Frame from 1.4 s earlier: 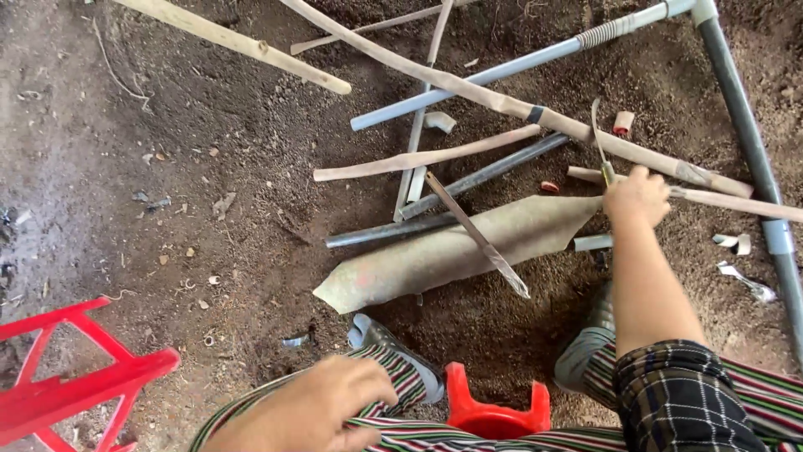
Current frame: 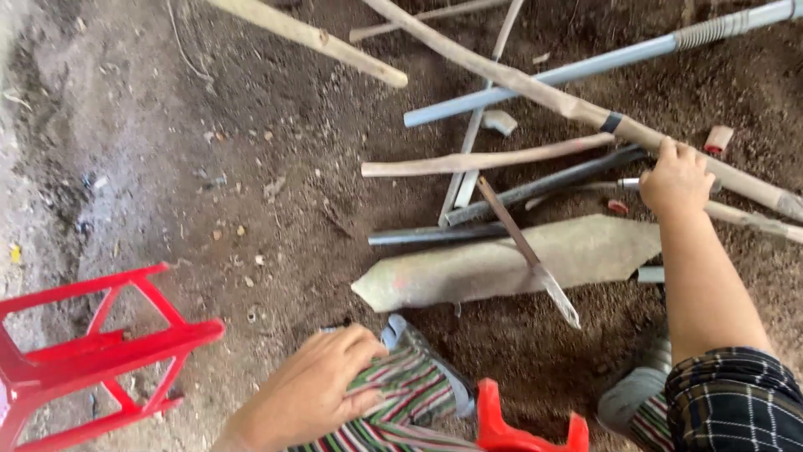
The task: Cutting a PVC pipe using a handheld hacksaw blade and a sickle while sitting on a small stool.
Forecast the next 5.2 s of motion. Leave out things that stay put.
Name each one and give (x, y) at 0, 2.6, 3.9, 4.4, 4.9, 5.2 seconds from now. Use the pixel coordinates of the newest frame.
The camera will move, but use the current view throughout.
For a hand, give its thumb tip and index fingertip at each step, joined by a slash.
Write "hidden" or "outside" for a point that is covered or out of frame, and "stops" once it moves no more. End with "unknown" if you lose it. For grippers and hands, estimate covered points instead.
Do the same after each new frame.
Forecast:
long flattened beige pipe with black tape band: (611, 123) (449, 203) (447, 294) (416, 300) (398, 300) (393, 307)
hacksaw blade: (528, 251) (528, 251) (528, 251) (528, 251) (517, 229) (519, 222)
scrap of grey tape: hidden hidden (639, 191) (565, 197) (536, 209) (533, 208)
left hand: (389, 397)/(386, 361) (9, 380)/outside (336, 278)/(328, 268) (479, 262)/(475, 252) (478, 269)/(463, 243) (503, 257)/(483, 219)
right hand: (648, 175)/(664, 140) (765, 298)/(753, 269) (544, 239)/(551, 236) (524, 266)/(527, 238) (566, 291)/(560, 259) (555, 288)/(550, 263)

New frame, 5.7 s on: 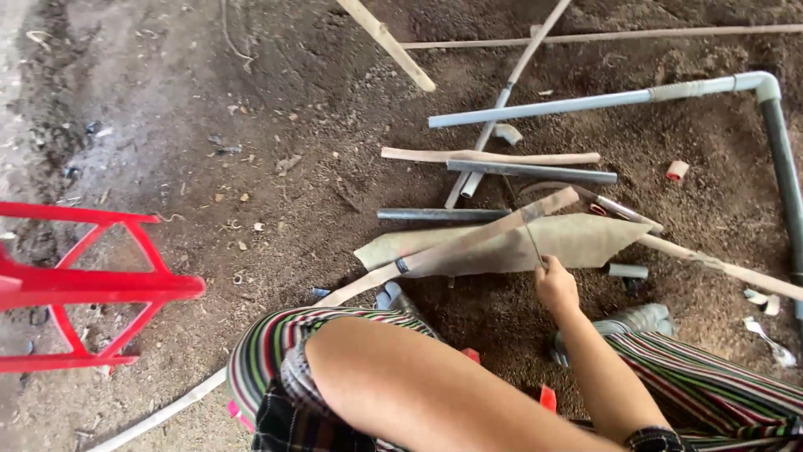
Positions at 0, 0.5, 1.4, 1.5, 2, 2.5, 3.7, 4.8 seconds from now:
hacksaw blade: (527, 229) (528, 224) (530, 214) (528, 217) (532, 219) (519, 198) (556, 187) (575, 179)
scrap of grey tape: (532, 211) hidden hidden hidden hidden hidden (532, 216) (548, 224)
left hand: (731, 387)/(771, 306) (723, 363)/(744, 305) (507, 240)/(501, 233) (507, 243)/(503, 233) (505, 237)/(502, 235) (503, 234)/(503, 235) (514, 226)/(511, 231) (529, 236)/(529, 239)
right hand: (535, 265)/(541, 257) (572, 262)/(564, 258) (557, 291)/(554, 276) (558, 292)/(554, 270) (560, 300)/(543, 261) (541, 278)/(529, 239) (562, 265)/(567, 233) (570, 254)/(581, 223)

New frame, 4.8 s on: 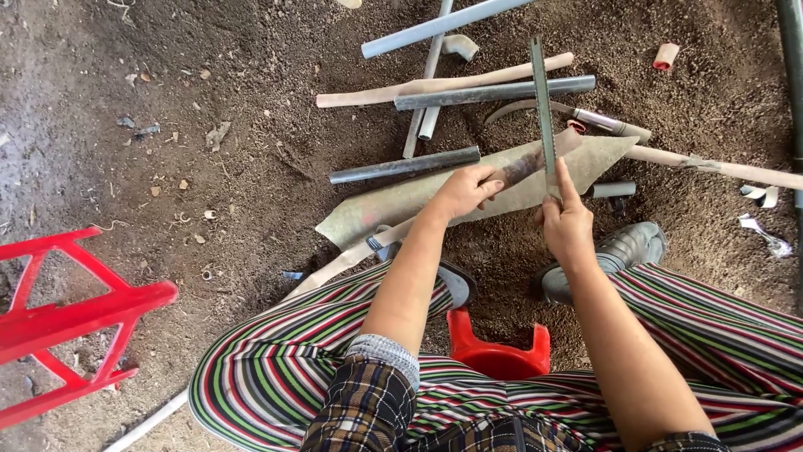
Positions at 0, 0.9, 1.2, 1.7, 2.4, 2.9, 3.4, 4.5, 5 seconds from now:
long flattened beige pipe with black tape band: (374, 242) (372, 243) (372, 242) (372, 242) (378, 240) (377, 240) (384, 243) (419, 235) (393, 251)
hacksaw blade: (545, 119) (534, 125) (521, 138) (535, 129) (550, 91) (495, 117) (628, 98) (590, 92) (625, 94)
scrap of grey tape: (522, 166) (514, 165) (507, 166) (513, 163) (532, 172) (522, 176) (522, 161) (527, 182) (523, 139)
left hand: (502, 184)/(502, 186) (499, 180)/(500, 181) (497, 179)/(497, 171) (491, 189)/(485, 189) (508, 200)/(496, 199) (506, 185)/(487, 201) (498, 175)/(490, 192) (509, 216)/(499, 210) (498, 170)/(482, 156)
right hand: (550, 200)/(558, 161) (541, 204)/(548, 165) (531, 219)/(538, 181) (545, 203)/(550, 166) (536, 179)/(553, 170) (534, 184)/(539, 184) (553, 175)/(559, 180) (535, 183)/(540, 173) (554, 173)/(557, 162)

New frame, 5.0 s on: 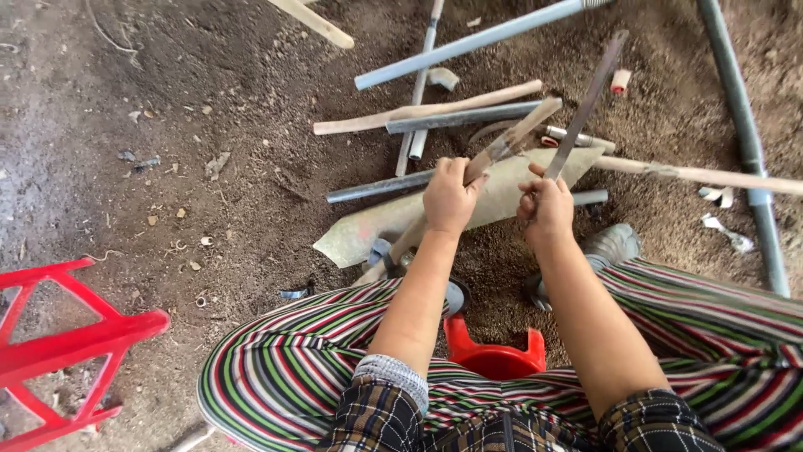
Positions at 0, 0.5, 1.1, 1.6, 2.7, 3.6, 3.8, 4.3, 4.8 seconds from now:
long flattened beige pipe with black tape band: (391, 257) (418, 260) (407, 247) (378, 253) (393, 257) (418, 218) (464, 203) (481, 190) (490, 175)
hacksaw blade: (587, 107) (552, 51) (514, 74) (617, 81) (599, 105) (562, 108) (608, 104) (641, 117) (607, 103)
scrap of grey tape: (504, 147) (517, 147) (495, 158) (548, 149) (645, 204) stops
left hand: (484, 179)/(470, 167) (503, 171)/(494, 179) (483, 168)/(469, 183) (452, 156)/(455, 180) (483, 189)/(476, 198) (468, 209)/(464, 192) (477, 220)/(465, 174) (441, 231)/(433, 229) (481, 214)/(462, 181)
right hand: (534, 177)/(536, 168) (523, 138)/(526, 155) (499, 164)/(495, 181) (546, 154)/(545, 168) (538, 151)/(540, 168) (507, 166)/(509, 181) (538, 154)/(545, 149) (616, 114)/(604, 130) (559, 139)/(557, 148)

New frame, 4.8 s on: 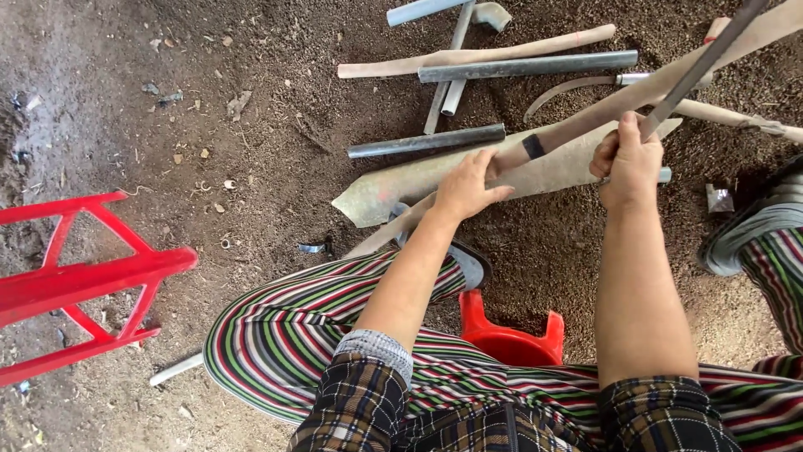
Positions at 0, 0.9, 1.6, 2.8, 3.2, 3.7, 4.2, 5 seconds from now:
long flattened beige pipe with black tape band: (532, 147) (504, 144) (505, 159) (505, 151) (470, 122) stops
hacksaw blade: (700, 69) (498, 105) (503, 120) (633, 85) (571, 108) (535, 142) stops
sickle: (614, 80) (614, 80) (614, 80) (614, 80) (614, 80) (614, 80) (619, 75) (668, 51)
left hand: (515, 193)/(498, 151) (487, 171)/(469, 158) (493, 181)/(476, 167) (489, 181)/(475, 156) (455, 131)/(433, 130) (465, 168)/(446, 146) (471, 171)/(449, 150) (454, 146)/(454, 142)
right hand: (625, 113)/(620, 123) (535, 168)/(532, 182) (522, 186)/(522, 198) (584, 165)/(570, 169) (559, 188)/(577, 170) (590, 151)/(618, 132) (638, 106)/(657, 75) (700, 89)/(708, 84)

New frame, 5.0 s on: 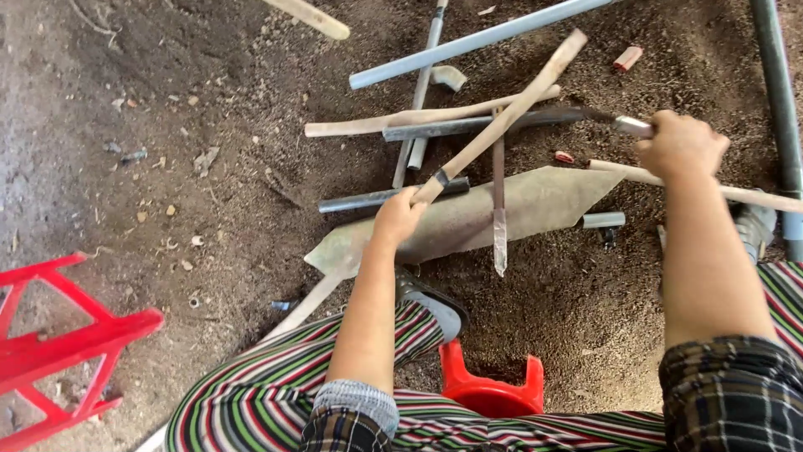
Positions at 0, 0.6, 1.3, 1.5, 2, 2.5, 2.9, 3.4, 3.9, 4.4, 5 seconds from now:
long flattened beige pipe with black tape band: (442, 178) (416, 178) (415, 176) (417, 175) (417, 178) (423, 184) (422, 182) (422, 180) (425, 181) (431, 187) (441, 200)
sickle: (609, 119) (522, 161) (501, 177) (497, 183) (502, 180) (488, 209) (507, 179) (510, 178) (492, 196) (502, 187) (519, 185)
left hand: (423, 205)/(423, 199) (391, 205)/(398, 208) (394, 202)/(401, 195) (393, 205)/(400, 195) (398, 204)/(403, 197) (401, 209)/(408, 204) (400, 209)/(407, 203) (401, 207)/(406, 202) (403, 210)/(411, 203) (423, 216)/(413, 205) (431, 230)/(409, 217)
right hand: (641, 146)/(647, 141) (562, 211)/(561, 201) (537, 242)/(536, 231) (531, 246)/(530, 240) (533, 245)/(533, 234) (526, 279)/(516, 254) (538, 250)/(539, 240) (543, 248)/(545, 234) (523, 265)/(520, 255) (532, 256)/(539, 245) (524, 249)/(540, 241)

